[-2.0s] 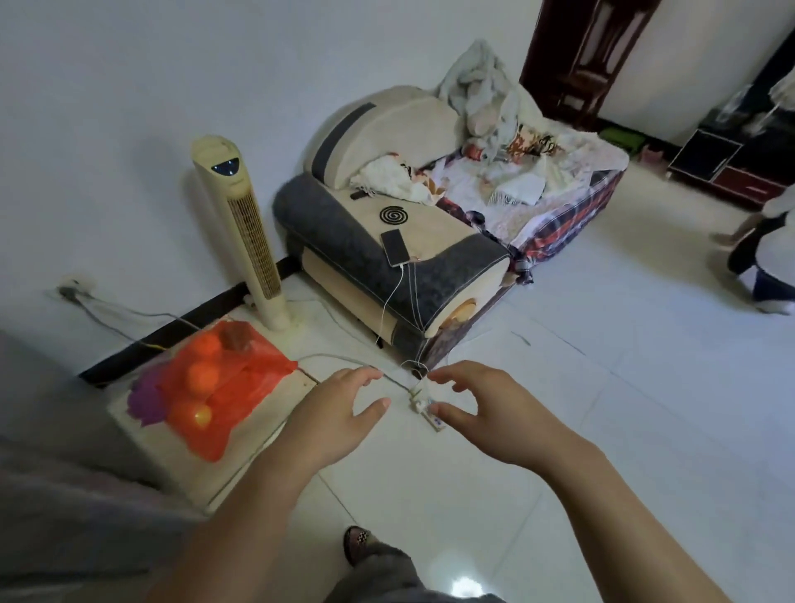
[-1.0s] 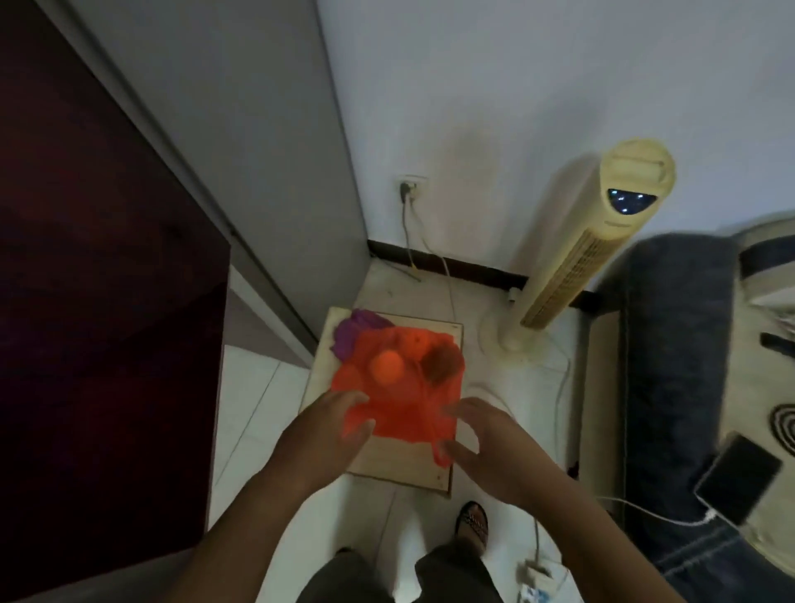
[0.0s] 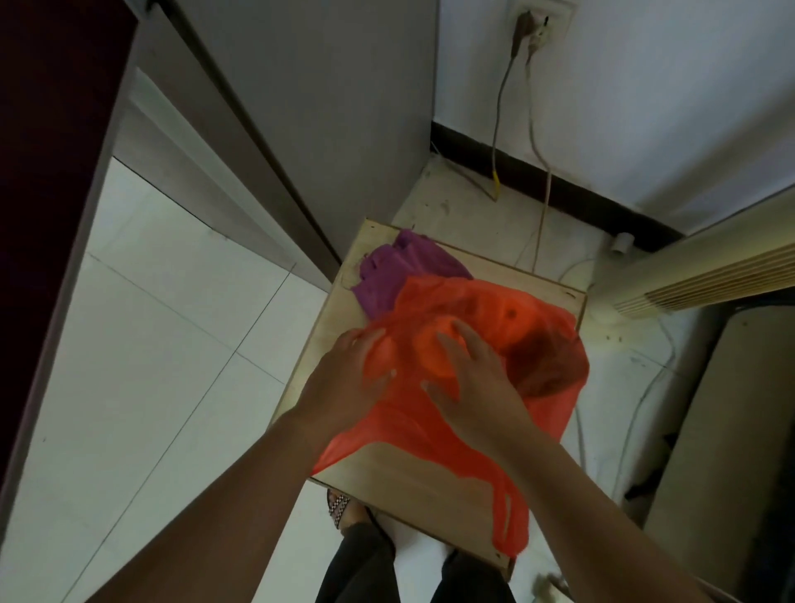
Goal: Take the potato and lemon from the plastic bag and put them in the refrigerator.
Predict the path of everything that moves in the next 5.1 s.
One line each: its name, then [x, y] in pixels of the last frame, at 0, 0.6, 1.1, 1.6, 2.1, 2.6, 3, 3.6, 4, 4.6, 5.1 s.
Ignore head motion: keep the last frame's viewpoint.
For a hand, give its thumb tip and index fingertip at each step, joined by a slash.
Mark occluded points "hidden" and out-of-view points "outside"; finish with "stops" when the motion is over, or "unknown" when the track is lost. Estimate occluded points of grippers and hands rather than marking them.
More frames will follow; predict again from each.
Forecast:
red plastic bag: [453, 373] [462, 388] [466, 389] [467, 384] [474, 386] [466, 389] [467, 391] [468, 391] [480, 413] [480, 413] [486, 396]
tan oval potato: [376, 422] [376, 422] [376, 422] [401, 417] [407, 427] [400, 429] [408, 420] [404, 421] [395, 418] [532, 404] [542, 387]
round yellow lemon: [441, 346] [441, 346] [441, 346] [441, 346] [441, 346] [441, 346] [441, 346] [441, 346] [441, 346] [441, 346] [462, 350]
left hand: [398, 366]/[385, 324] [390, 377]/[387, 357] [391, 412]/[393, 381] [414, 435]/[407, 369] [411, 467]/[418, 376] [398, 460]/[382, 394] [424, 450]/[407, 381] [426, 455]/[403, 371] [431, 459]/[394, 359] [446, 440]/[426, 361] [484, 404]/[483, 332]
right hand: [423, 377]/[436, 323] [429, 408]/[444, 356] [433, 407]/[445, 363] [436, 393]/[443, 344] [448, 395]/[458, 345] [447, 439]/[449, 395] [442, 392]/[450, 343] [459, 413]/[465, 371] [446, 457]/[451, 404] [521, 426]/[553, 361] [525, 392]/[556, 349]

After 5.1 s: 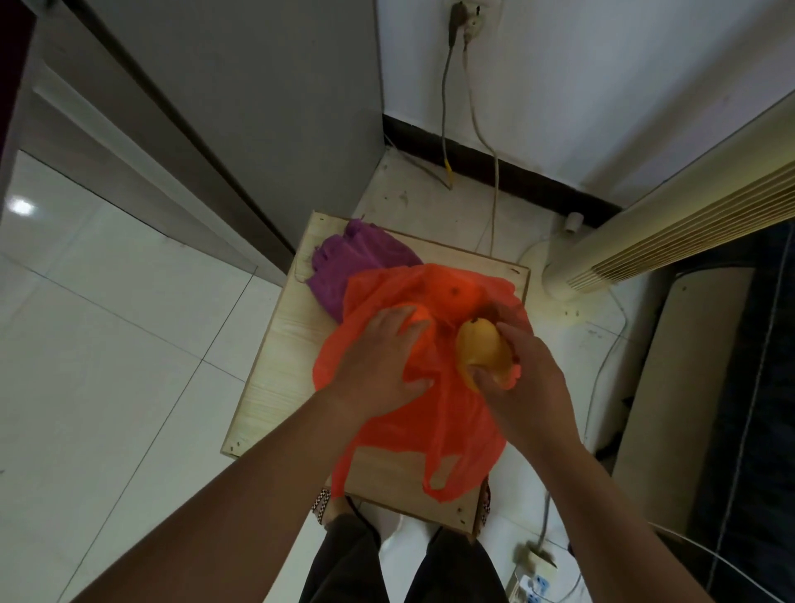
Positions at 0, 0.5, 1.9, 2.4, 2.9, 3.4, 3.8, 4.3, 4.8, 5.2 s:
red plastic bag: [429, 367] [421, 369] [420, 412] [420, 412] [420, 412] [420, 412] [420, 412] [420, 412] hidden hidden
tan oval potato: [483, 354] [472, 366] [452, 418] outside hidden hidden hidden hidden hidden hidden
round yellow lemon: [412, 329] [398, 383] [385, 414] [449, 516] outside hidden hidden hidden hidden hidden
left hand: [435, 377]/[430, 310] [405, 418]/[409, 339] [398, 448]/[381, 371] outside/[419, 418] unknown
right hand: [469, 361]/[496, 319] [462, 377]/[486, 334] [442, 428]/[463, 379] outside unknown

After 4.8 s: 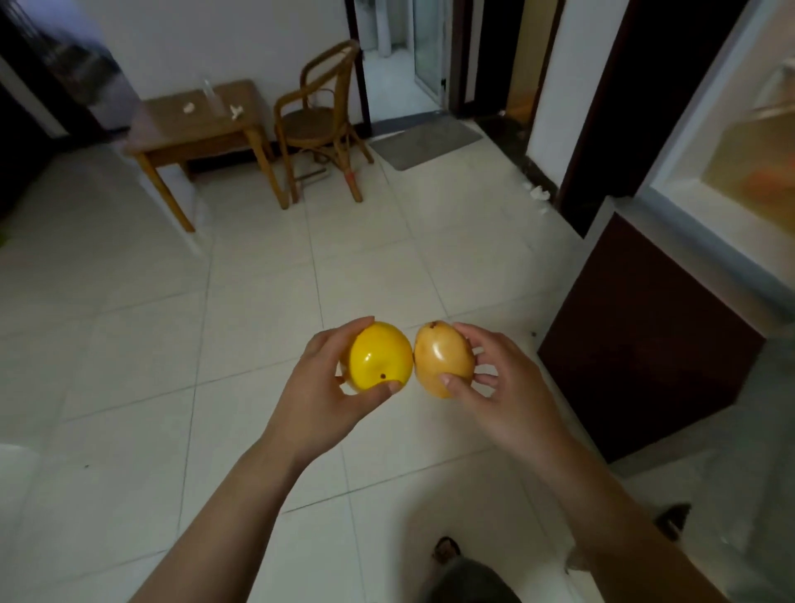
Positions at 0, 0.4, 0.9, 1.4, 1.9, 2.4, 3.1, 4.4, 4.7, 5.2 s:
tan oval potato: [443, 358] [498, 245] [636, 139] outside outside outside outside outside stops
round yellow lemon: [379, 357] [450, 227] [593, 95] outside outside outside outside outside outside outside
left hand: [395, 389]/[373, 318] [461, 249]/[455, 199] [587, 115]/[612, 73] outside outside outside outside outside outside outside
right hand: [443, 379]/[452, 326] [492, 251]/[509, 219] [626, 129]/[664, 105] outside outside outside outside outside outside outside

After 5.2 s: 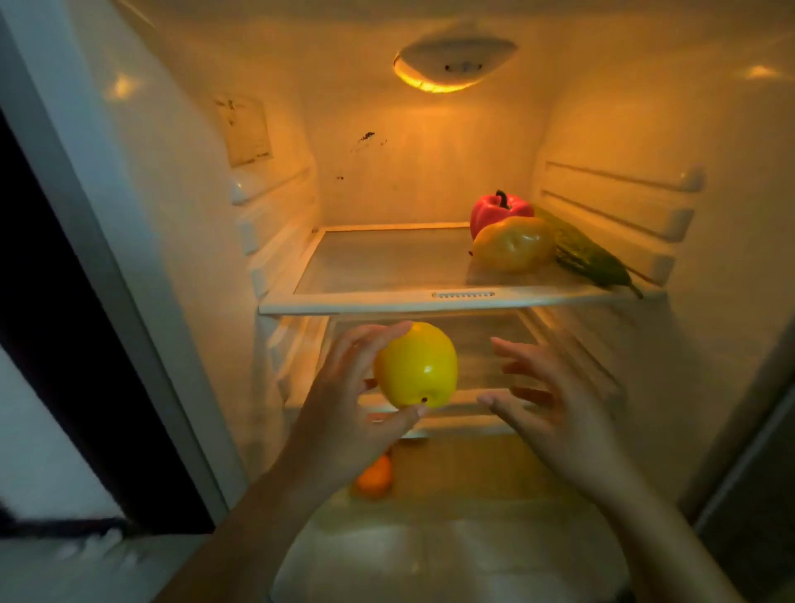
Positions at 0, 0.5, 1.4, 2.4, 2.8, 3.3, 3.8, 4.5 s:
round yellow lemon: [416, 366] [455, 472] [521, 481] [535, 565] [527, 584] [485, 545] [434, 548] [424, 547]
clear plastic crisper drawer: [460, 479] [460, 479] [453, 474] [452, 540] [456, 563] [460, 556] stops
left hand: [430, 414]/[411, 323] [460, 516]/[450, 429] [434, 509]/[435, 492] outside/[445, 575] outside [403, 584]/[403, 571] [386, 579]/[375, 567] [371, 572]/[368, 520]
right hand: [480, 401]/[488, 340] [470, 472]/[472, 428] [520, 499]/[540, 453] [527, 599]/[556, 526] outside/[552, 537] [473, 578]/[493, 511] [436, 573]/[433, 509] [426, 575]/[426, 507]

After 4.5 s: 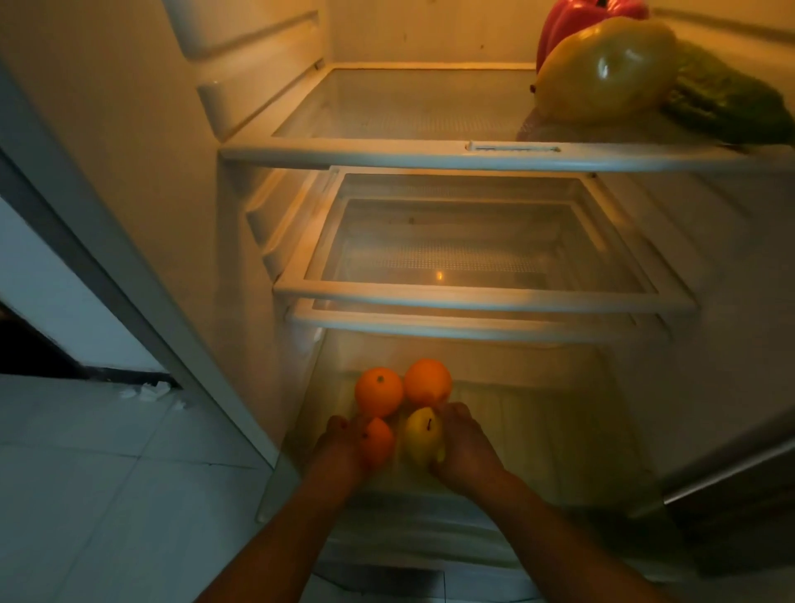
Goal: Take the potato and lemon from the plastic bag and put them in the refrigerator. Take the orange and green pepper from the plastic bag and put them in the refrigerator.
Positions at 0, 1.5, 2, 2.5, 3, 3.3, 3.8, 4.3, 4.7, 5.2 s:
left hand: [371, 451]/[372, 405] outside/[345, 517] outside unknown
right hand: [424, 460]/[431, 400] outside/[393, 566] outside unknown

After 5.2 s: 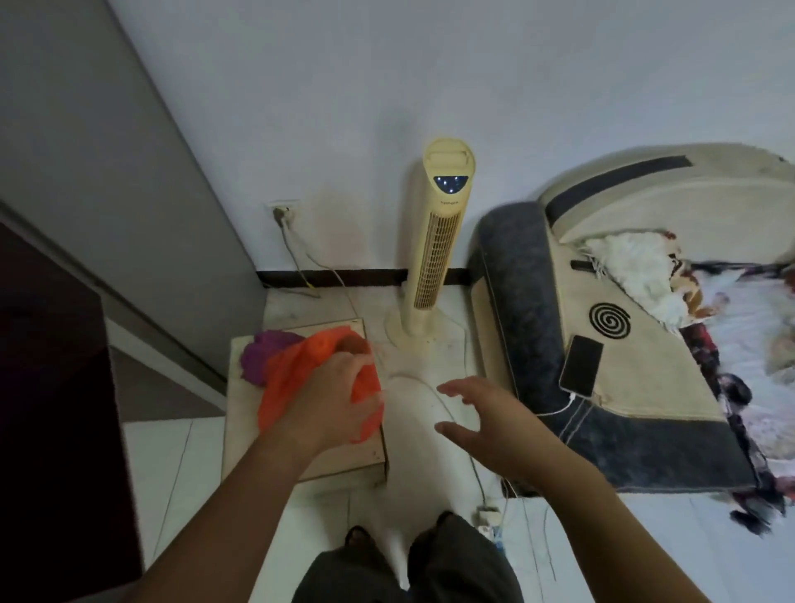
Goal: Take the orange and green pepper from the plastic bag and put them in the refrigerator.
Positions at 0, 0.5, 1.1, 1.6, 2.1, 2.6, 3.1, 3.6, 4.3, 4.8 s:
red plastic bag: [311, 373] [311, 373] [333, 383] [343, 403] [353, 396] [354, 400] [347, 390] [340, 389] [339, 373] [341, 364]
orange: [322, 347] [322, 347] [323, 353] [324, 357] [307, 377] [319, 399] [313, 410] [319, 412] [331, 390] [328, 390]
green pepper: [353, 346] [353, 346] [349, 350] [349, 358] [326, 353] [308, 369] [304, 381] [299, 394] [303, 382] [304, 382]
left hand: [385, 387]/[375, 348] [311, 355]/[296, 343] [326, 334]/[317, 316] [334, 364]/[319, 343] [317, 375]/[292, 376] [309, 383]/[275, 380] [313, 390]/[281, 376] [340, 423]/[294, 400] [342, 407]/[307, 390] [329, 350]/[332, 334]
right hand: [431, 421]/[431, 378] [360, 337]/[352, 313] [347, 346]/[344, 325] [345, 360]/[338, 336] [337, 356]/[326, 336] [328, 367]/[320, 346] [354, 361]/[349, 340] [350, 380]/[346, 360] [342, 388]/[341, 367] [345, 375]/[342, 375]

